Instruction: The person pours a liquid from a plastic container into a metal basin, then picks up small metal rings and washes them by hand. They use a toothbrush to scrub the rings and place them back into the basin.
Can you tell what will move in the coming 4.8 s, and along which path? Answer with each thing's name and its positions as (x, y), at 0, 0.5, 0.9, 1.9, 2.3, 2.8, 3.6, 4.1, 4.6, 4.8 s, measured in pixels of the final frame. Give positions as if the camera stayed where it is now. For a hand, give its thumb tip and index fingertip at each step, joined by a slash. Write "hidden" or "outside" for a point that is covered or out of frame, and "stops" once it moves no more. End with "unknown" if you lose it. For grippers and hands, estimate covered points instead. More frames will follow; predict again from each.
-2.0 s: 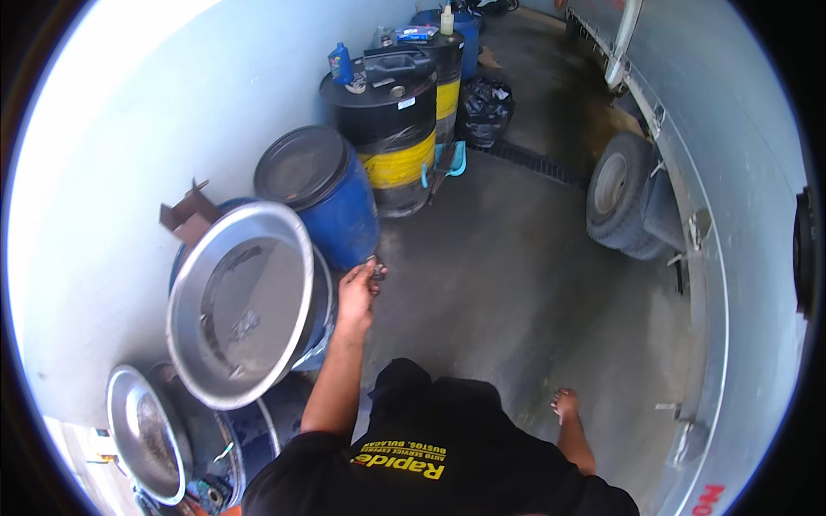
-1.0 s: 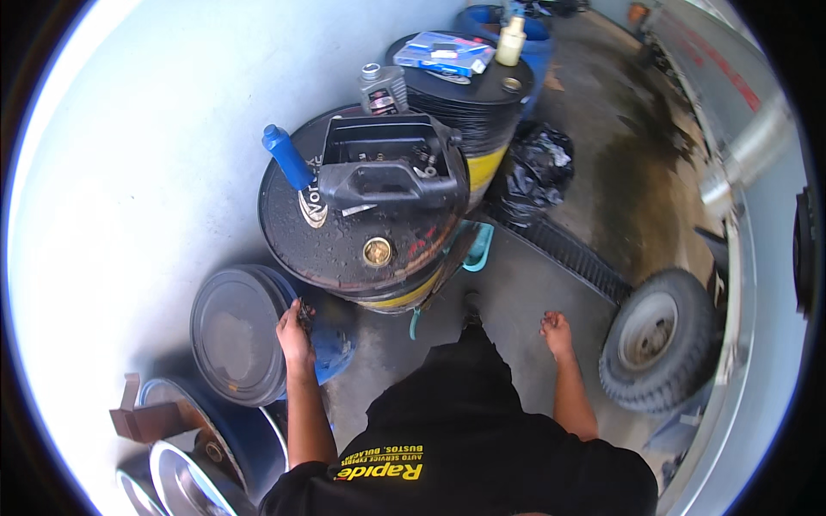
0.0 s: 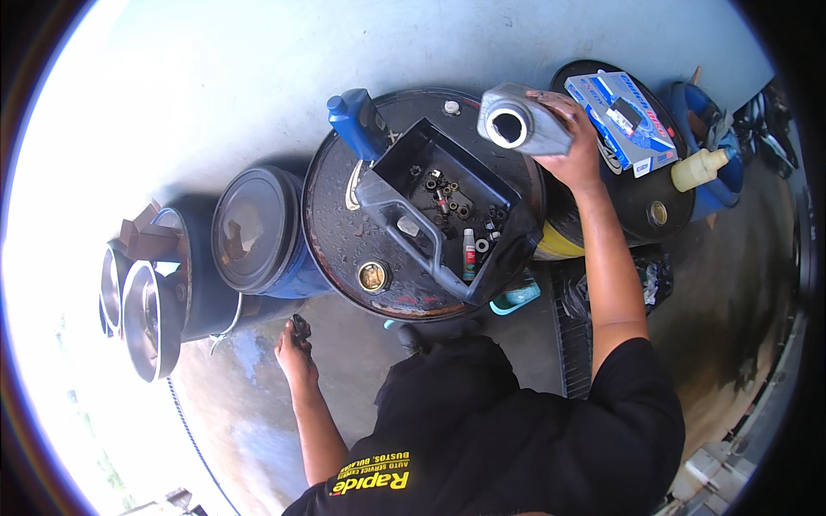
gray plastic oil bottle: (527, 123) (637, 181) (659, 283) (489, 441) (592, 209) (547, 129) (448, 165) (513, 123) (505, 118) (490, 131)
small roller bearing: (301, 330) (315, 283) (315, 288) (293, 305) (289, 311) (275, 345) (334, 286) (456, 180) stops
left hand: (287, 322)/(298, 322) (303, 272)/(314, 272) (303, 276)/(312, 277) (282, 296)/(291, 295) (279, 301)/(289, 301) (263, 337)/(271, 332) (332, 295)/(344, 286) (443, 169)/(463, 172) (443, 162)/(465, 167) (442, 154)/(457, 172)
right hand: (524, 139)/(538, 101) (632, 211)/(691, 139) (670, 320)/(772, 262) (565, 362)/(660, 362) (578, 232)/(629, 182) (538, 132)/(566, 106) (488, 166)/(451, 137) (539, 139)/(495, 107) (531, 133)/(487, 105) (514, 146)/(497, 104)

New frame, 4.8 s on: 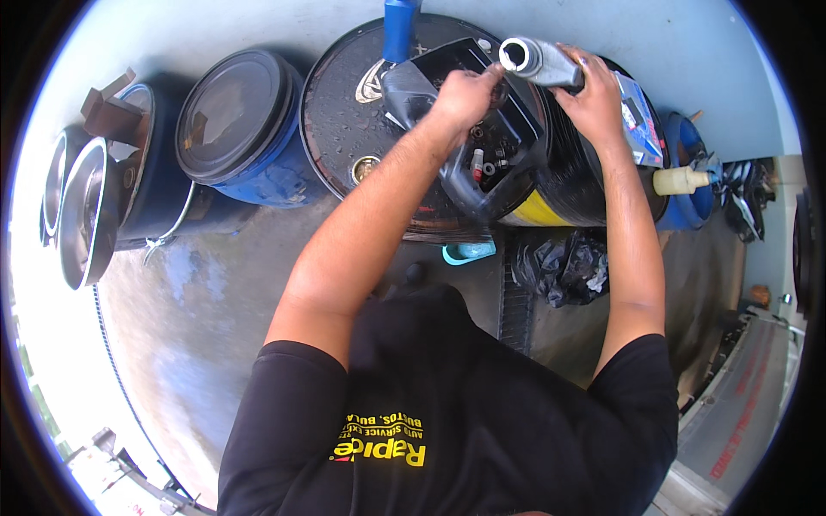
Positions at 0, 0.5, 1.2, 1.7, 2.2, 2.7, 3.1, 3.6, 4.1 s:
gray plastic oil bottle: (547, 64) (577, 85) (609, 139) (607, 140) (432, 151) (122, 286) (108, 337) (90, 329) (59, 267)
small roller bearing: (497, 90) (494, 71) hidden hidden (257, 213) (155, 389) (153, 410) (164, 435) (75, 336)
left hand: (498, 66)/(500, 88) (509, 80)/(492, 83) (514, 70)/(504, 94) (495, 51)/(494, 65) (243, 192)/(251, 196) (152, 384)/(148, 380) (148, 412)/(151, 408) (156, 437)/(160, 435) (73, 336)/(75, 335)
right hand: (558, 86)/(562, 46) (569, 107)/(591, 79) (606, 156)/(625, 137) (605, 158)/(631, 135) (440, 172)/(455, 124) (134, 297)/(117, 275) (114, 343)/(102, 332) (93, 331)/(84, 320) (62, 277)/(58, 262)

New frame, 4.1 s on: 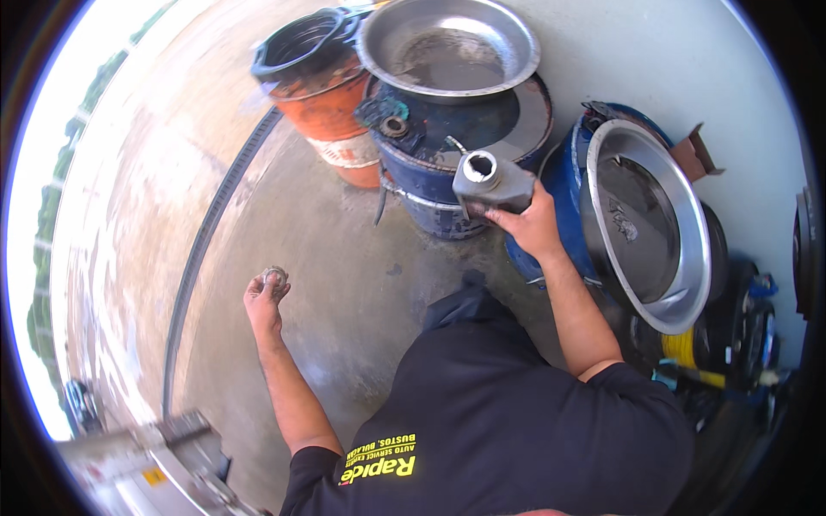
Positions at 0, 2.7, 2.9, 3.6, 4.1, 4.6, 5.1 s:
gray plastic oil bottle: (494, 184) (511, 137) stops
round metal basin: (447, 49) (447, 15) (507, 17) (630, 127) (632, 140) (637, 144) (646, 142)
small roller bearing: (274, 277) hidden hidden (583, 53) (611, 57) (619, 63) hidden
flat metal washer: hidden hidden hidden (631, 189) (625, 199) (620, 209) hidden
left hand: (271, 274)/(271, 273) outside outside (606, 41)/(609, 40) (631, 42)/(632, 49) (647, 59)/(646, 61) (669, 67)/(670, 69)
right hand: (490, 210)/(507, 177) (558, 56)/(564, 62) (611, 86)/(617, 93) (677, 224)/(677, 226) (601, 194)/(614, 189) (628, 205)/(627, 200) (659, 227)/(654, 232)

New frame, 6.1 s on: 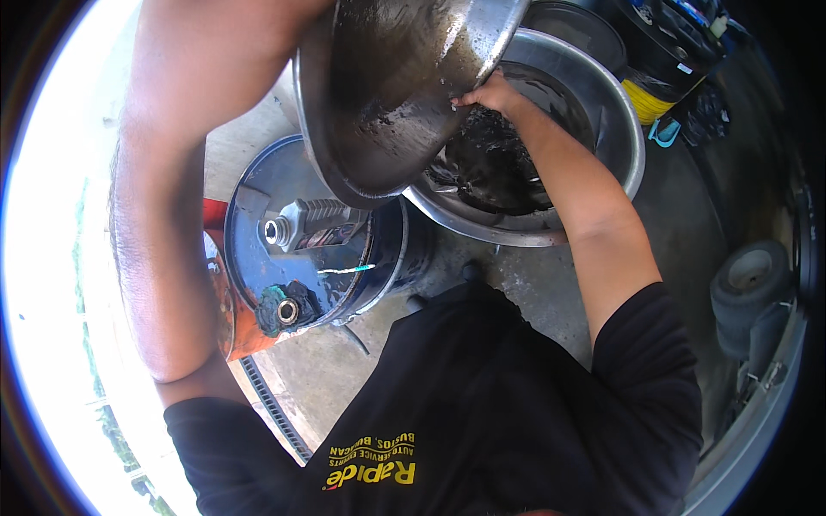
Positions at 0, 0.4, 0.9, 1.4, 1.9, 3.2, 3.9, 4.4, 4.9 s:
round metal basin: (400, 77) (388, 63) (402, 30) (433, 2) outside (220, 234) (242, 229) (227, 238) (220, 243)
small roller bearing: hidden hidden hidden hidden (163, 24) hidden hidden hidden (211, 327)
flat metal washer: hidden hidden hidden hidden hidden hidden hidden (283, 221) (260, 237)
left hand: outside outside outside outside/(160, 10) (242, 5)/(133, 49) (183, 313)/(184, 312) (194, 281)/(196, 292) (187, 298)/(190, 303) (204, 311)/(206, 311)
right hand: (454, 103)/(474, 68) (476, 44)/(498, 43) (479, 30)/(494, 32) (480, 33)/(495, 36) (487, 39)/(501, 41) (247, 137)/(258, 112) (255, 166)/(260, 154) (282, 221)/(284, 215) (274, 155)/(269, 153)

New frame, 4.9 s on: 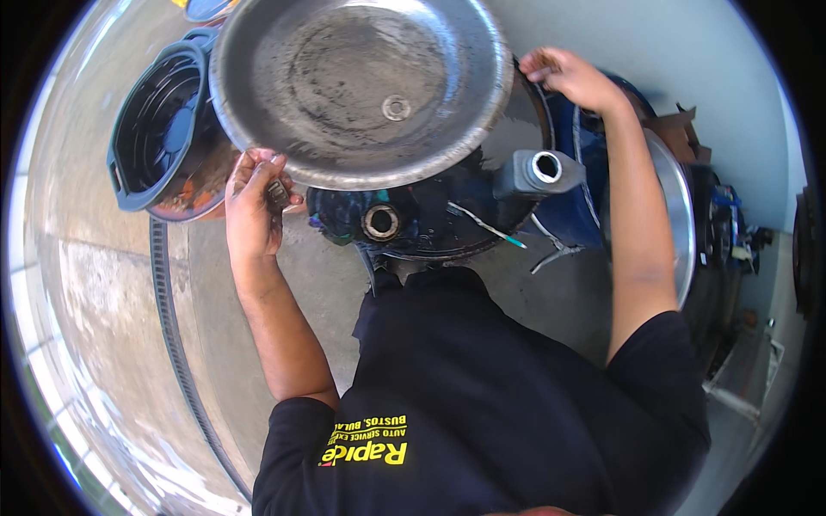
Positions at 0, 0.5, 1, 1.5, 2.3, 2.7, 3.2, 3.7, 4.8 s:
gray plastic oil bottle: (536, 174) (524, 170) (521, 138) (504, 88) (497, 77) (525, 88) (530, 110) (533, 129) (534, 89)
small roller bearing: (276, 193) (400, 115) (420, 111) (417, 99) (425, 104) (393, 98) (353, 93) stops
large roller bearing: (381, 222) (381, 222) (381, 222) (381, 222) (381, 222) (381, 222) (381, 222) (379, 217) (411, 106)
left hand: (274, 155)/(270, 155) (404, 84)/(407, 95) (422, 89)/(429, 99) (409, 78)/(424, 78) (434, 84)/(437, 93) (363, 88)/(365, 75) (353, 86)/(350, 67) (398, 224)/(397, 207) (411, 73)/(415, 87)
right hand: (542, 80)/(523, 64) (520, 198)/(534, 155) (509, 162)/(540, 128) (515, 98)/(482, 72) (518, 99)/(507, 54) (538, 115)/(544, 68) (539, 135)/(550, 94) (531, 155)/(550, 117) (546, 109)/(537, 69)

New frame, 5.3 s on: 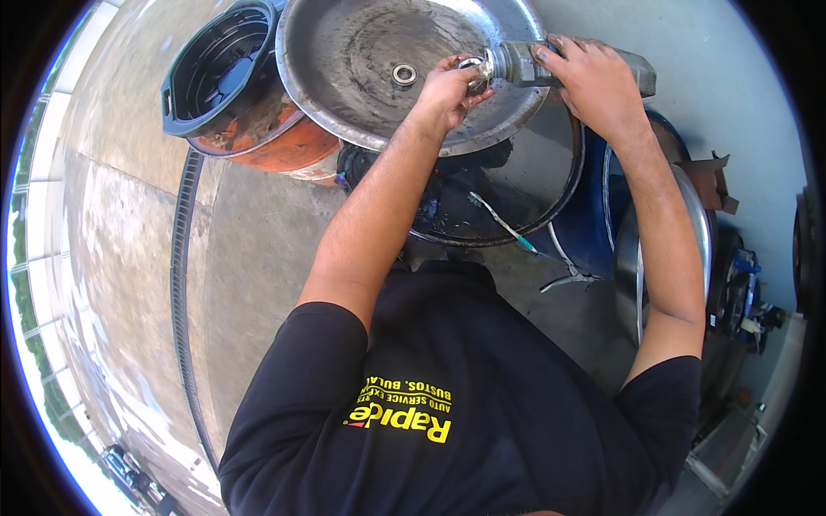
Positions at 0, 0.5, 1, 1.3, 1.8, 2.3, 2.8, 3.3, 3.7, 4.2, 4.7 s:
gray plastic oil bottle: (565, 67) (561, 61) (570, 62) (571, 60) (564, 60) (566, 57) (566, 59) (564, 57) (562, 55) (544, 42) (537, 41)
large roller bearing: (474, 75) (470, 62) (480, 69) (479, 63) (487, 72) (487, 79) (485, 83) (482, 82) (485, 83) (475, 78) (454, 71)
left hand: (481, 62)/(470, 59) (485, 60)/(472, 51) (474, 62)/(473, 55) (487, 64)/(477, 52) (480, 56)/(496, 52) (479, 57)/(492, 56) (482, 61)/(492, 67) (479, 59)/(495, 64) (478, 54)/(492, 58) (469, 63)/(483, 61) (471, 63)/(467, 49)
right hand: (566, 71)/(536, 46) (573, 76)/(552, 37) (572, 68)/(541, 42) (569, 67)/(539, 43) (565, 66)/(537, 42) (564, 63)/(533, 41) (570, 70)/(537, 41) (565, 63)/(529, 40) (563, 61)/(528, 38) (522, 54)/(505, 40) (518, 46)/(501, 32)

